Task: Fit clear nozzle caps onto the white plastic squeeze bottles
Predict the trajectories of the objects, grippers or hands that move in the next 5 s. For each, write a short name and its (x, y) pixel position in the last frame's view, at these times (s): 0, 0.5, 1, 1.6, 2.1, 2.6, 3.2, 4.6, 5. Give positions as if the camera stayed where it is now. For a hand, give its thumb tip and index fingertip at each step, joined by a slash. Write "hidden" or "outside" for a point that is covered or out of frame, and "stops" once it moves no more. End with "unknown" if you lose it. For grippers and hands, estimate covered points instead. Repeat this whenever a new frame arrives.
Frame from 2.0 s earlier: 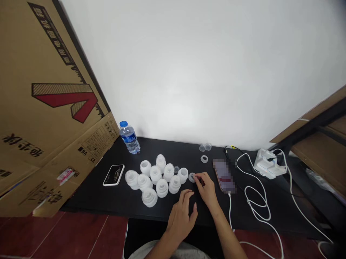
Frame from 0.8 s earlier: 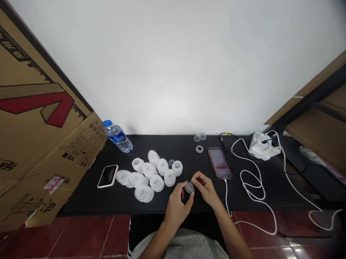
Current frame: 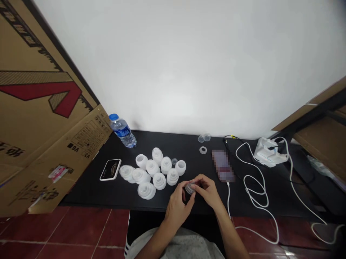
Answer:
translucent screw collar ring: (190, 189) (192, 194) (190, 191) (192, 187) (190, 187) (191, 190) (192, 194) (192, 198) (199, 192)
clear pointed nozzle: (194, 188) (194, 189) (190, 189) (188, 188) (185, 188) (186, 191) (187, 196) (188, 201) (198, 191)
white plastic squeeze bottle: (181, 168) (181, 168) (182, 165) (209, 177) (202, 183) (204, 189) (206, 191) (203, 194) (204, 194)
left hand: (191, 193)/(189, 182) (193, 198)/(195, 187) (193, 195)/(192, 187) (192, 192)/(190, 185) (191, 192)/(188, 182) (191, 195)/(191, 185) (193, 201)/(192, 189) (197, 206)/(195, 191) (202, 213)/(197, 189)
right hand: (192, 184)/(192, 183) (195, 174)/(194, 171) (182, 174)/(184, 164) (218, 179)/(216, 173) (213, 178)/(208, 172) (212, 180)/(208, 185) (213, 186)/(206, 179) (208, 177)/(205, 186) (206, 179)/(199, 190)

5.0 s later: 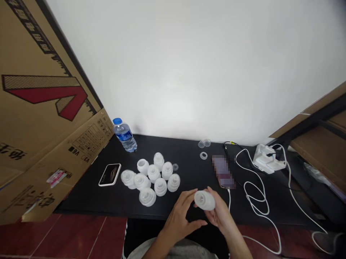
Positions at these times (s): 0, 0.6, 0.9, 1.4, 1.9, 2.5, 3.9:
translucent screw collar ring: (201, 199) (197, 185) (192, 182) (194, 183) (197, 183) (196, 177) (203, 186)
clear pointed nozzle: (200, 198) (198, 178) (192, 175) (194, 177) (198, 177) (197, 172) (204, 184)
white plastic squeeze bottle: (206, 201) (193, 198) (190, 197) (191, 199) (192, 199) (192, 193) (197, 192)
clear dome cap: (202, 144) (202, 144) (197, 145) (192, 157) (200, 165) (198, 170) (205, 184)
left hand: (204, 221)/(199, 195) (191, 209)/(189, 193) (189, 206)/(186, 191) (190, 208)/(189, 193) (193, 207)/(192, 193) (192, 198)/(193, 191) (193, 203)/(193, 185)
right hand: (208, 185)/(200, 197) (200, 150)/(201, 140) (191, 154)/(190, 144) (191, 159)/(190, 155) (201, 165)/(201, 160) (191, 188)/(196, 163) (193, 194)/(194, 182)

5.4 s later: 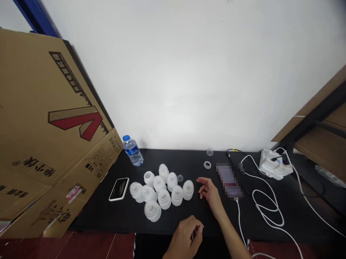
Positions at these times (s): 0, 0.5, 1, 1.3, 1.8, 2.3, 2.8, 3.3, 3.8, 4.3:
clear pointed nozzle: (180, 178) (180, 178) (197, 179) (201, 205) (200, 209) (197, 202) (194, 202) (197, 201) (200, 200) (201, 202)
translucent screw collar ring: (207, 165) (207, 165) (207, 165) (207, 165) (207, 165) (203, 191) (197, 201) (199, 203) (202, 203) (203, 206)
left hand: (199, 228)/(203, 232) (200, 227)/(203, 232) (202, 215)/(205, 209) (199, 209)/(196, 198) (199, 207)/(201, 210) (194, 203)/(198, 202) (193, 203)/(194, 205) (196, 204)/(197, 205) (198, 208)/(201, 203) (199, 214)/(204, 211)
right hand: (207, 180)/(196, 180) (178, 178)/(178, 176) (197, 175)/(196, 178) (199, 196)/(199, 197) (202, 174)/(204, 164) (204, 192)/(204, 191) (197, 209)/(194, 198) (201, 205)/(196, 201) (204, 202)/(200, 201) (204, 206)/(200, 202)

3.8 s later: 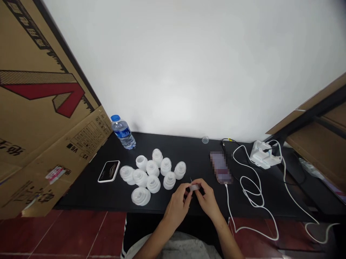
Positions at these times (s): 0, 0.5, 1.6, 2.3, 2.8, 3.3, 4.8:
clear pointed nozzle: (192, 185) (193, 186) (194, 188) (197, 181) (194, 180) (197, 180) (200, 184)
translucent screw collar ring: (194, 187) (195, 190) (193, 192) (197, 183) (194, 180) (195, 180) (196, 187)
white plastic squeeze bottle: (142, 163) (142, 163) (142, 163) (142, 163) (142, 163) (138, 145) (186, 196)
left hand: (190, 192)/(193, 187) (191, 197)/(196, 194) (188, 195)/(192, 188) (191, 205)/(196, 202) (137, 159)/(139, 155) (136, 149)/(132, 146) (191, 199)/(188, 190)
right hand: (196, 187)/(192, 185) (196, 190)/(192, 187) (195, 193)/(189, 186) (195, 183)/(199, 174) (194, 181)/(195, 176) (197, 181)/(196, 177) (201, 183)/(197, 182)

